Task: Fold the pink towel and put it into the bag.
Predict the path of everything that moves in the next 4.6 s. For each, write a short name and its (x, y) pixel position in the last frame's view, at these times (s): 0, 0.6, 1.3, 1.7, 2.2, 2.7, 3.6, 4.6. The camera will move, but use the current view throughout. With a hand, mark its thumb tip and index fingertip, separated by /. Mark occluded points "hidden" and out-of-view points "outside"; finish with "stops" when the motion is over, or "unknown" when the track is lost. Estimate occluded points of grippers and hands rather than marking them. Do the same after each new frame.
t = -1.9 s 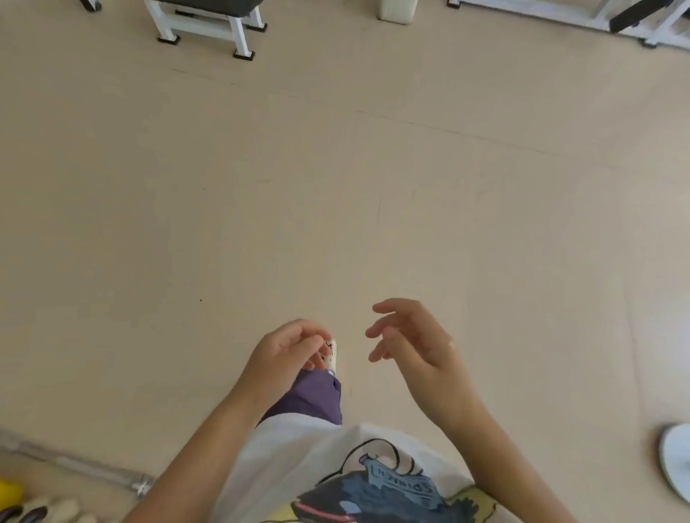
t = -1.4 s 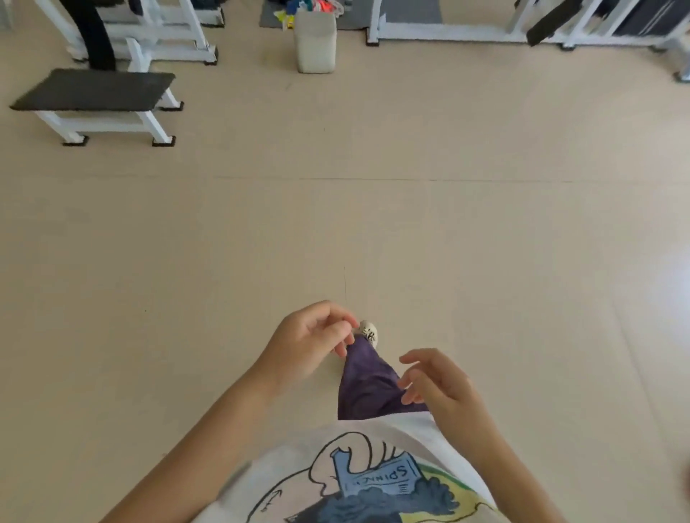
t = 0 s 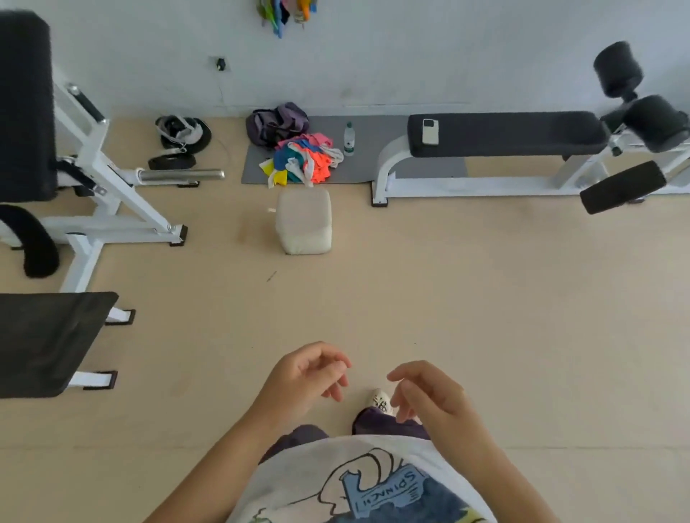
pink towel: (316, 141) (316, 141) (316, 141) (316, 141) (316, 141) (317, 142) (307, 120) (296, 103)
left hand: (337, 366)/(350, 369) (318, 114)/(323, 111) (326, 12)/(331, 6) outside (283, 72)/(284, 73) (310, 142)/(307, 143) (297, 85)/(294, 96) (291, 82)/(291, 87)
right hand: (406, 386)/(389, 381) (353, 106)/(342, 99) outside outside (305, 79)/(302, 75) (315, 141)/(318, 144) (300, 86)/(299, 89) (292, 84)/(293, 87)

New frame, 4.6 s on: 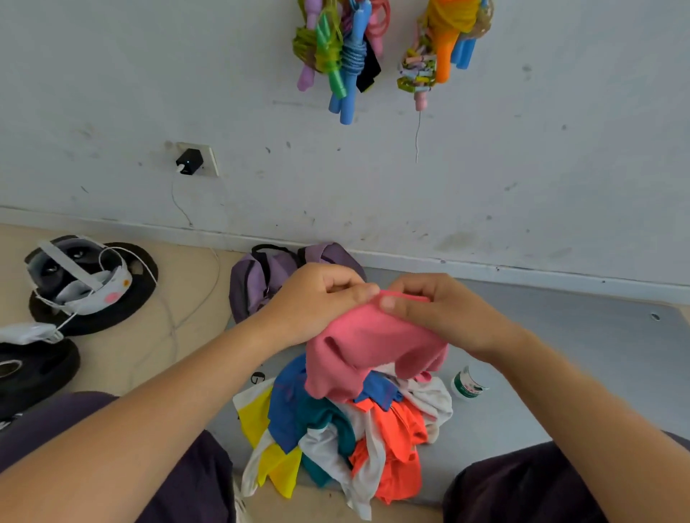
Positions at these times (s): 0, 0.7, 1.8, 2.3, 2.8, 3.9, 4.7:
pink towel: (372, 340) (369, 355) (372, 367) (354, 362) (347, 366) (349, 365) (367, 376)
left hand: (374, 287)/(371, 306) (373, 286)/(367, 297) (384, 317)/(375, 310) (328, 252)/(316, 278) (356, 292)/(331, 310) (359, 306)/(358, 307) (370, 308)/(384, 309)
right hand: (379, 301)/(381, 312) (377, 305)/(378, 311) (396, 331)/(379, 307) (397, 329)/(392, 340) (399, 322)/(398, 332) (386, 339)/(378, 328) (384, 318)/(379, 319)

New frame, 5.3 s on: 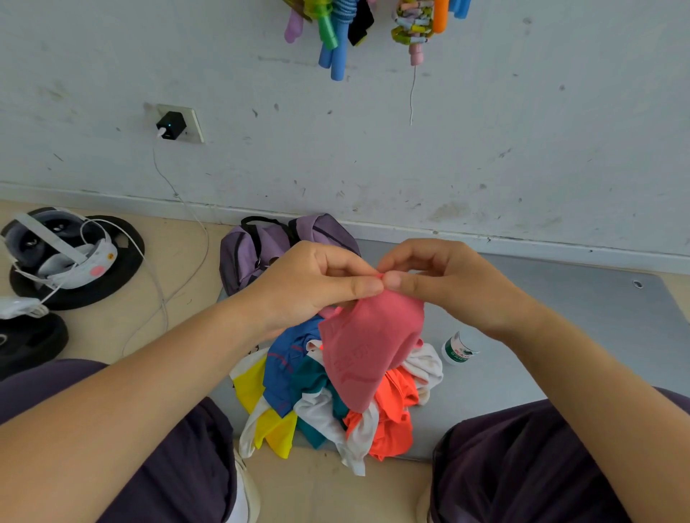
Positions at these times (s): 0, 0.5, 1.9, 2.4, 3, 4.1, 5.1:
pink towel: (369, 340) (386, 345) (359, 292) (357, 342) (364, 346) (364, 321) (369, 289)
left hand: (393, 284)/(390, 282) (358, 285)/(352, 281) (293, 235)/(280, 244) (362, 282)/(364, 279) (377, 286)/(377, 281) (329, 274)/(330, 268) (343, 217)/(349, 236)
right hand: (384, 280)/(376, 275) (394, 297)/(396, 297) (429, 262)/(443, 273) (383, 307)/(374, 296) (375, 289)/(386, 286) (404, 286)/(413, 286) (411, 247)/(425, 256)

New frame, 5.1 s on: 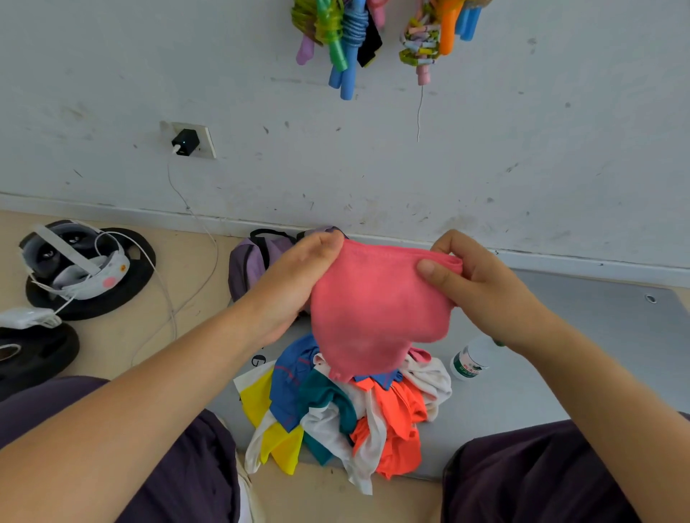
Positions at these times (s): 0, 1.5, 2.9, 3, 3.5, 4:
pink towel: (377, 304) (375, 293) (381, 289) (383, 296) (378, 295) (349, 257)
left hand: (352, 234)/(358, 252) (340, 274)/(347, 246) (361, 277)/(351, 237) (361, 298)/(356, 253) (351, 257)/(349, 258) (355, 239)/(354, 243)
right hand: (419, 263)/(434, 272) (417, 277)/(416, 254) (422, 263)/(417, 232) (411, 277)/(407, 245) (422, 271)/(404, 288) (339, 283)/(364, 285)

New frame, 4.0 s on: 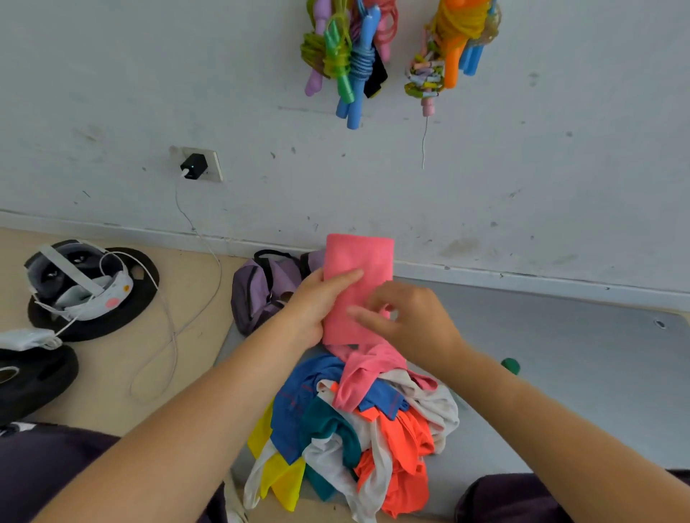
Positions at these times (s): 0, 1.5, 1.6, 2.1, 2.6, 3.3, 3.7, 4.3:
pink towel: (357, 287) (339, 302) (343, 283) (381, 278) (378, 301) (383, 316) (360, 299) (362, 261)
purple duffel bag: (278, 286) (310, 295) (312, 290) (359, 308) (357, 322) (358, 334) (360, 337) (352, 318)
left hand: (362, 268)/(361, 271) (304, 316)/(288, 297) (305, 302)/(289, 282) (336, 297)/(321, 313) (345, 332)/(319, 335) (349, 357)/(337, 320) (345, 348)/(334, 314) (320, 274)/(323, 275)
right hand: (347, 316)/(372, 317) (352, 309)/(359, 300) (359, 290)/(366, 285) (396, 287)/(403, 287) (387, 318)/(393, 319) (391, 331)/(393, 330) (365, 309)/(365, 311) (381, 273)/(374, 272)

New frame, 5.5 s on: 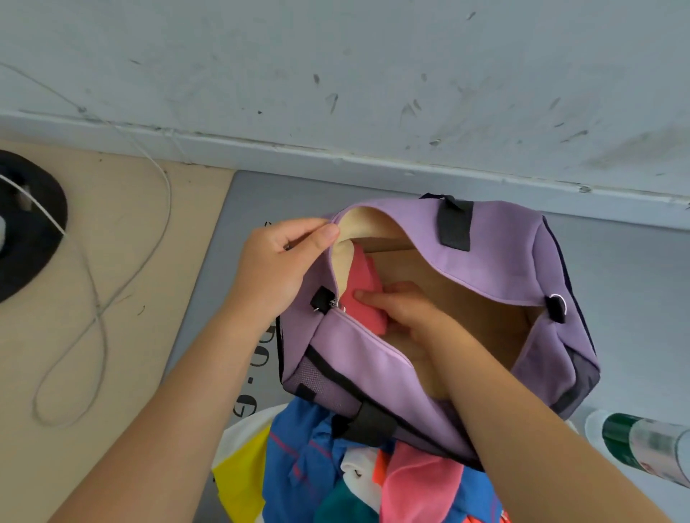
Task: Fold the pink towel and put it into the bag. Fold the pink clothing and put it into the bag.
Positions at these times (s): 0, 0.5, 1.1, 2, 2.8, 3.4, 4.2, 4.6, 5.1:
pink towel: (363, 291) (411, 270) (411, 270) (411, 270) hidden hidden hidden hidden hidden
pink clothing: (420, 483) (420, 483) (420, 483) (448, 428) hidden hidden hidden hidden hidden
left hand: (333, 225)/(342, 221) (344, 215)/(352, 220) (391, 235)/(337, 203) (446, 439)/(408, 435) unknown
right hand: (352, 295)/(363, 292) (422, 293)/(430, 241) (572, 215)/(571, 201) (447, 436)/(453, 413) unknown

